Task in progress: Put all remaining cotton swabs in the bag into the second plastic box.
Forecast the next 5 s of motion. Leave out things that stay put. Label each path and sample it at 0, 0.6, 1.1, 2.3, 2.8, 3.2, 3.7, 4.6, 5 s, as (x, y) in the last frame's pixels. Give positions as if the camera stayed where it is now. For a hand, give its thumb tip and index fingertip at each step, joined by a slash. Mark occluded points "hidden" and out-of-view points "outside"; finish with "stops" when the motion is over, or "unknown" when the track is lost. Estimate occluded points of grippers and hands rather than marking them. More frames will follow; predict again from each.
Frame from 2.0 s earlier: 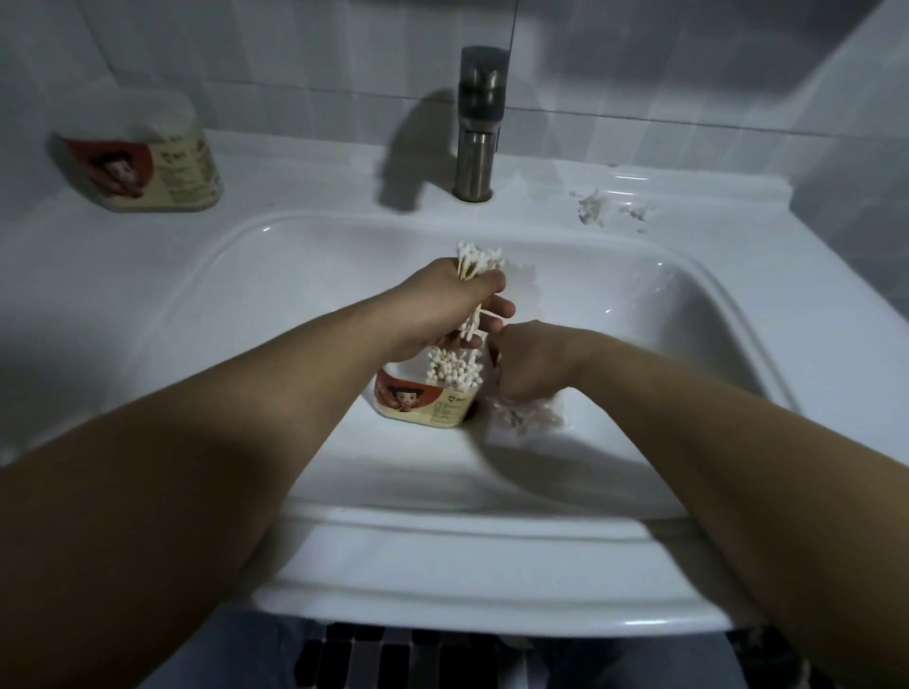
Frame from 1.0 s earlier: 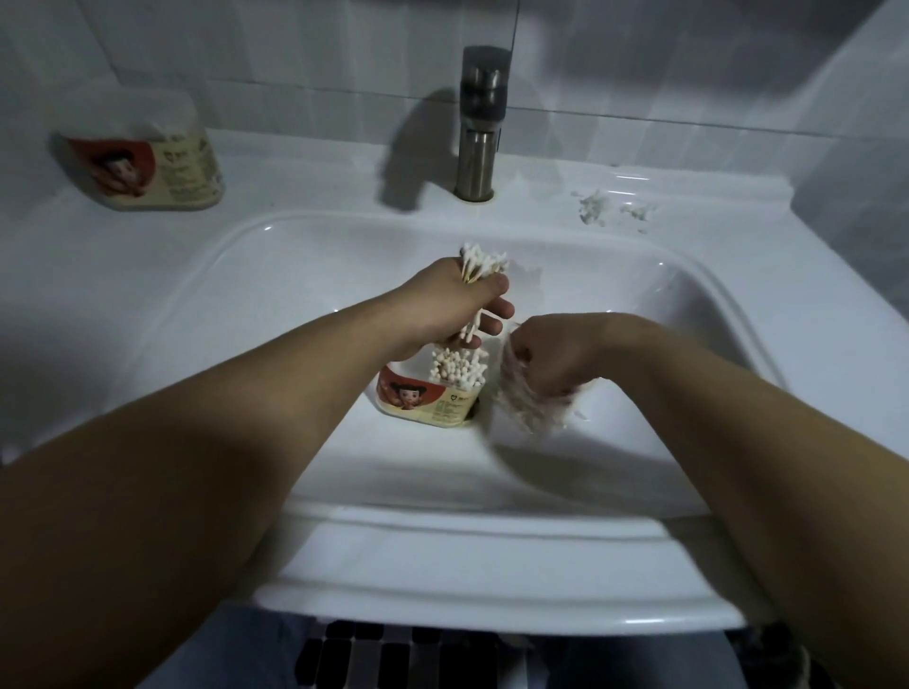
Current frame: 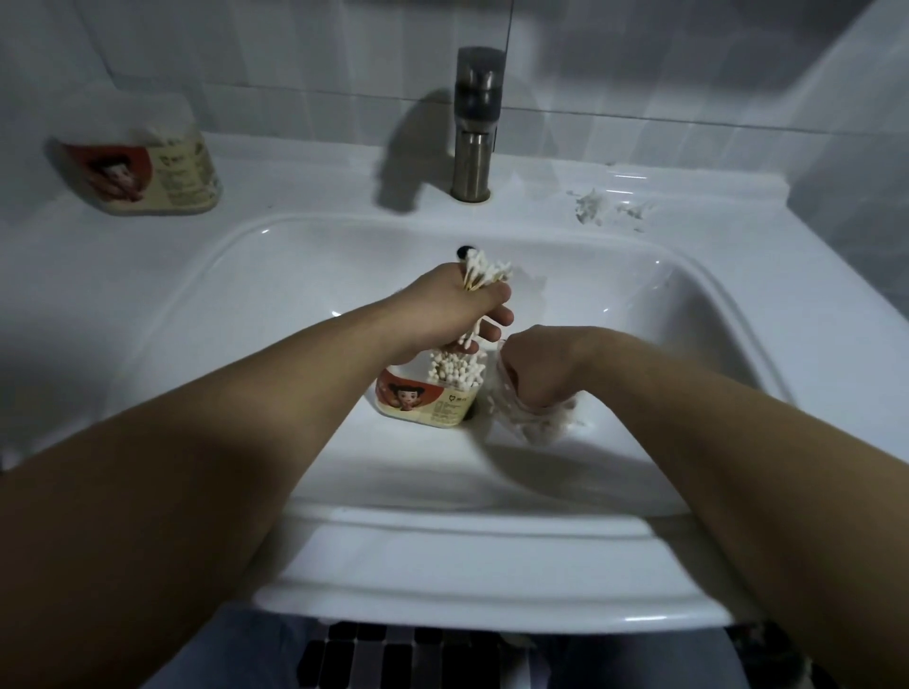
clear plastic bag: (535, 411) (528, 386) (531, 368) (536, 356) (540, 352) (536, 368) stops
bundle of cotton swabs: (481, 286) (481, 286) (483, 295) (492, 308) (488, 302) (475, 281) (467, 269) (479, 276) (470, 263)
left hand: (506, 282)/(508, 296) (501, 287)/(498, 305) (502, 299)/(494, 320) (509, 324)/(500, 336) (505, 313)/(500, 330) (518, 288)/(494, 304) (507, 275)/(503, 284) (510, 311)/(517, 290) (501, 264)/(493, 282)
right hand: (536, 385)/(539, 396) (542, 354)/(536, 367) (527, 330)/(515, 333) (542, 304)/(527, 297) (545, 291)/(539, 281) (542, 292)/(535, 284) (531, 297)/(514, 288) (534, 280)/(528, 277) (537, 266)/(535, 268)

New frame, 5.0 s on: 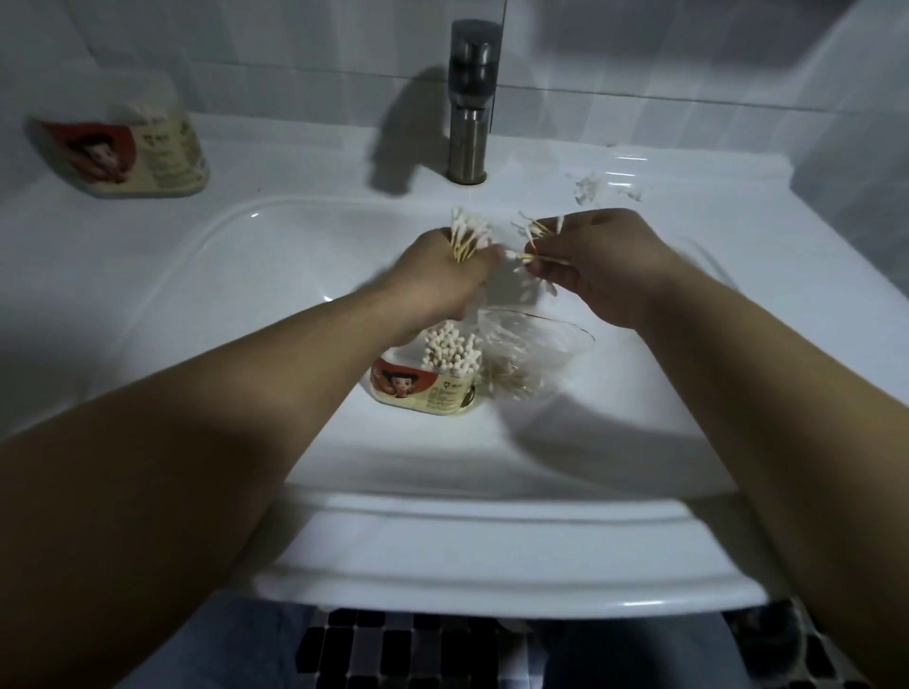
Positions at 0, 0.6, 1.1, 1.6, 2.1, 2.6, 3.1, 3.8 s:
bundle of cotton swabs: (466, 247) (446, 250) (433, 242) (394, 221) (444, 239) (446, 249) (407, 218) (460, 254)
left hand: (497, 248)/(489, 266) (495, 232)/(483, 254) (470, 227)/(478, 246) (428, 203)/(431, 225) (496, 220)/(476, 255) (494, 236)/(490, 252) (440, 205)/(453, 219) (505, 264)/(508, 267)
right hand: (534, 250)/(532, 252) (501, 262)/(478, 264) (489, 287)/(487, 299) (492, 278)/(486, 296) (510, 239)/(500, 248) (496, 250)/(481, 249) (505, 250)/(499, 247) (502, 244)/(499, 243)

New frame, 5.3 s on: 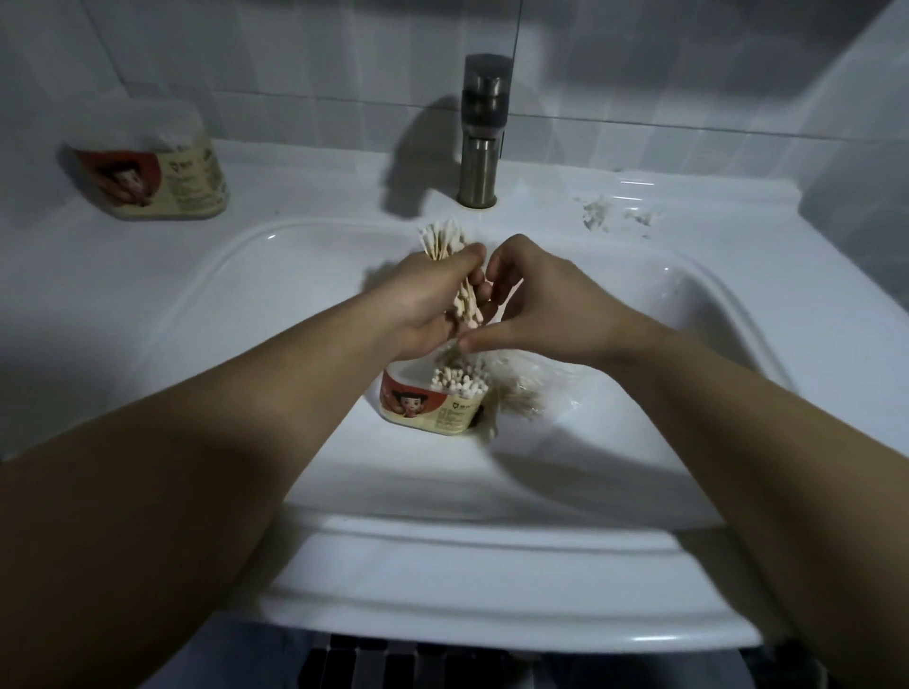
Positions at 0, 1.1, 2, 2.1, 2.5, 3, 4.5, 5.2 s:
clear plastic bag: (540, 386) (540, 386) (540, 386) (540, 386) (540, 386) (527, 413) (522, 399) (541, 366)
bundle of cotton swabs: (453, 270) (459, 277) (473, 282) (472, 282) (469, 278) (473, 279) (481, 282) (490, 285)
left hand: (482, 249)/(487, 269) (492, 275)/(488, 285) (513, 281)/(503, 298) (504, 279)/(502, 293) (498, 280)/(495, 295) (503, 280)/(497, 300) (508, 294)/(501, 306) (514, 327)/(500, 325)
right hand: (461, 349)/(491, 288) (467, 436)/(493, 410) (508, 318)/(518, 334) (501, 315)/(509, 332) (547, 362)/(511, 361) (503, 395)/(523, 403) (534, 386)/(543, 396) (512, 340)/(522, 349)

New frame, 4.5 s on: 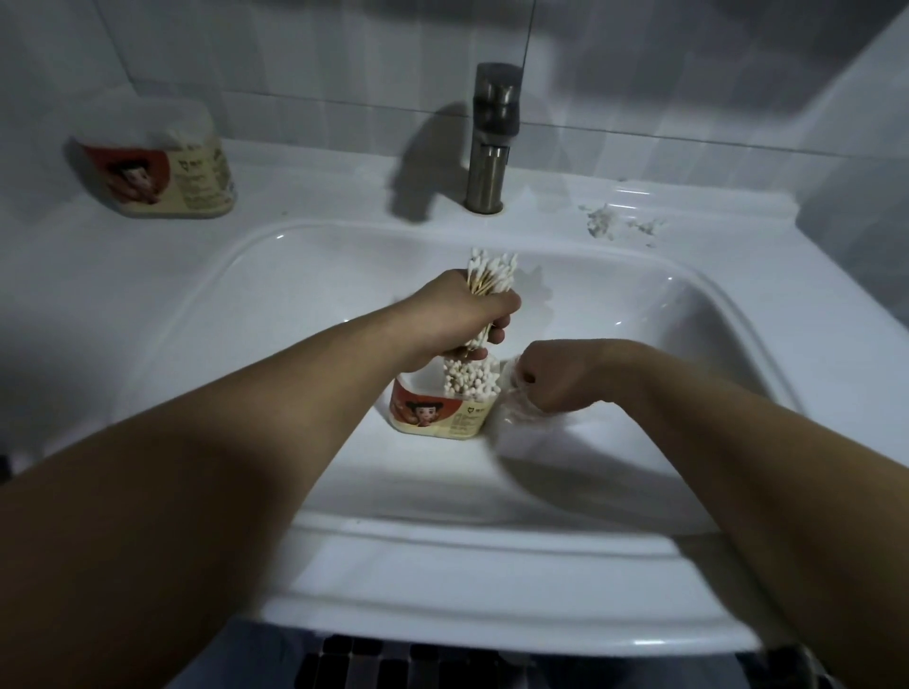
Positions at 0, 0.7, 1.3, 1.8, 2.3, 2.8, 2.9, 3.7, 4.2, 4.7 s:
clear plastic bag: (530, 403) (552, 370) (550, 360) (547, 359) (569, 383) stops
bundle of cotton swabs: (489, 287) (498, 290) (490, 287) (475, 286) (478, 268) (482, 278) (483, 279) (479, 273) (482, 278) (490, 295)
left hand: (516, 299)/(508, 310) (521, 331)/(508, 329) (503, 327)/(496, 324) (492, 315)/(493, 316) (530, 255)/(512, 291) (532, 281)/(528, 286) (530, 284)/(526, 291) (514, 293)/(522, 292) (522, 285)/(528, 281) (516, 314)/(537, 307)
right hand: (538, 390)/(548, 401) (518, 344)/(527, 354) (520, 334)/(536, 341) (518, 297)/(521, 323) (524, 280)/(544, 212) (514, 312)/(540, 203) (513, 318)/(536, 207) (483, 316)/(484, 272) (476, 340)/(496, 223) (470, 370)/(484, 228)

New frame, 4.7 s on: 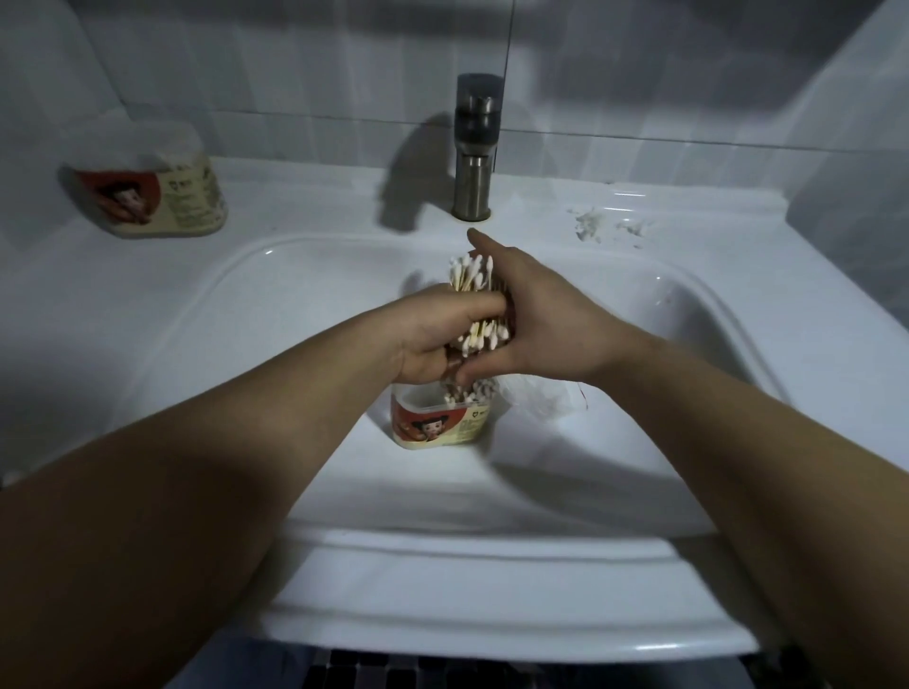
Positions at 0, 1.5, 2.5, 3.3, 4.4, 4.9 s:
plastic cotton swab box with red and cream label: (440, 415) (440, 415) (440, 415) (440, 415) (424, 410) (414, 407)
bundle of cotton swabs: (477, 303) (492, 327) (474, 291) (446, 359) (428, 373) (427, 379)
left hand: (504, 320)/(525, 312) (530, 369)/(533, 347) (446, 237)/(490, 249) (397, 301)/(400, 312) (416, 323)/(426, 299) (407, 315)/(419, 302)
right hand: (459, 378)/(469, 236) (476, 278)/(485, 314) (494, 243)/(478, 279) (433, 315)/(447, 325) (402, 365)/(413, 353) (392, 431)/(386, 335)

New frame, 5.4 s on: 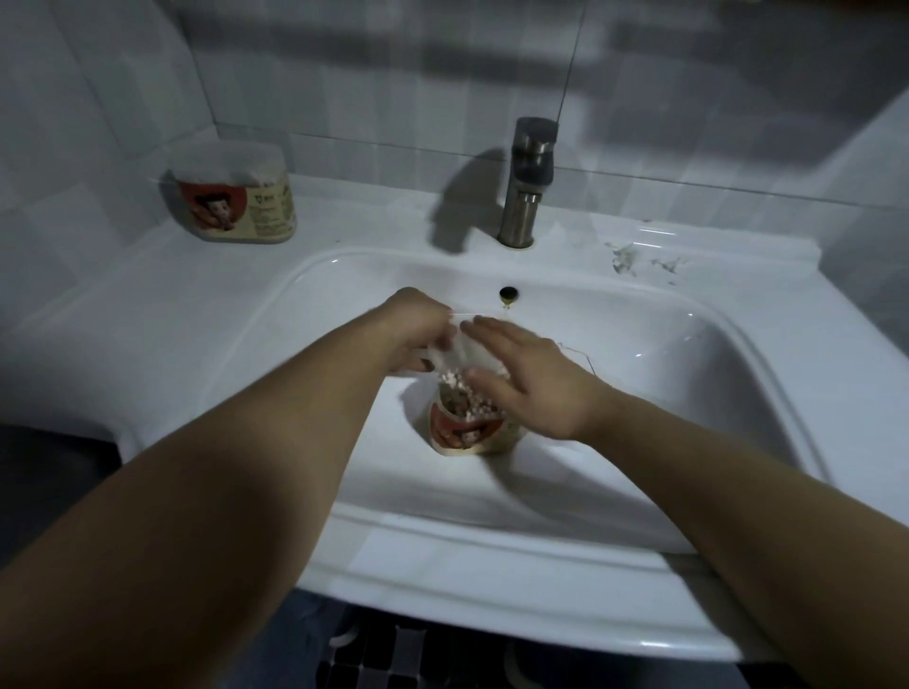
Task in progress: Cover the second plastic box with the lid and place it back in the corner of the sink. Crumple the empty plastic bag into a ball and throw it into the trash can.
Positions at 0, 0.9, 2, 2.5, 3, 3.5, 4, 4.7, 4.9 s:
plastic cotton swab box with red and cream label: (472, 412) (485, 412) (493, 350) (488, 300) (377, 195) (369, 174) (355, 171) (361, 183) (361, 183)
clear plastic bag: (577, 364) (577, 364) (577, 364) (577, 364) (577, 364) (577, 364) (577, 364) (568, 438) (562, 410)
left hand: (450, 329)/(463, 328) (460, 393)/(448, 385) (465, 293)/(466, 305) (456, 312)/(472, 272) (351, 214)/(362, 182) (337, 199)/(354, 157) (345, 225)/(337, 177) (461, 358)/(474, 345) (487, 374)/(478, 360)
right hand: (466, 369)/(469, 316) (527, 380)/(530, 391) (508, 369)/(516, 308) (493, 316)/(513, 246) (378, 215)/(410, 169) (381, 190)/(410, 151) (398, 205)/(429, 169) (565, 415)/(549, 376) (546, 372)/(540, 337)

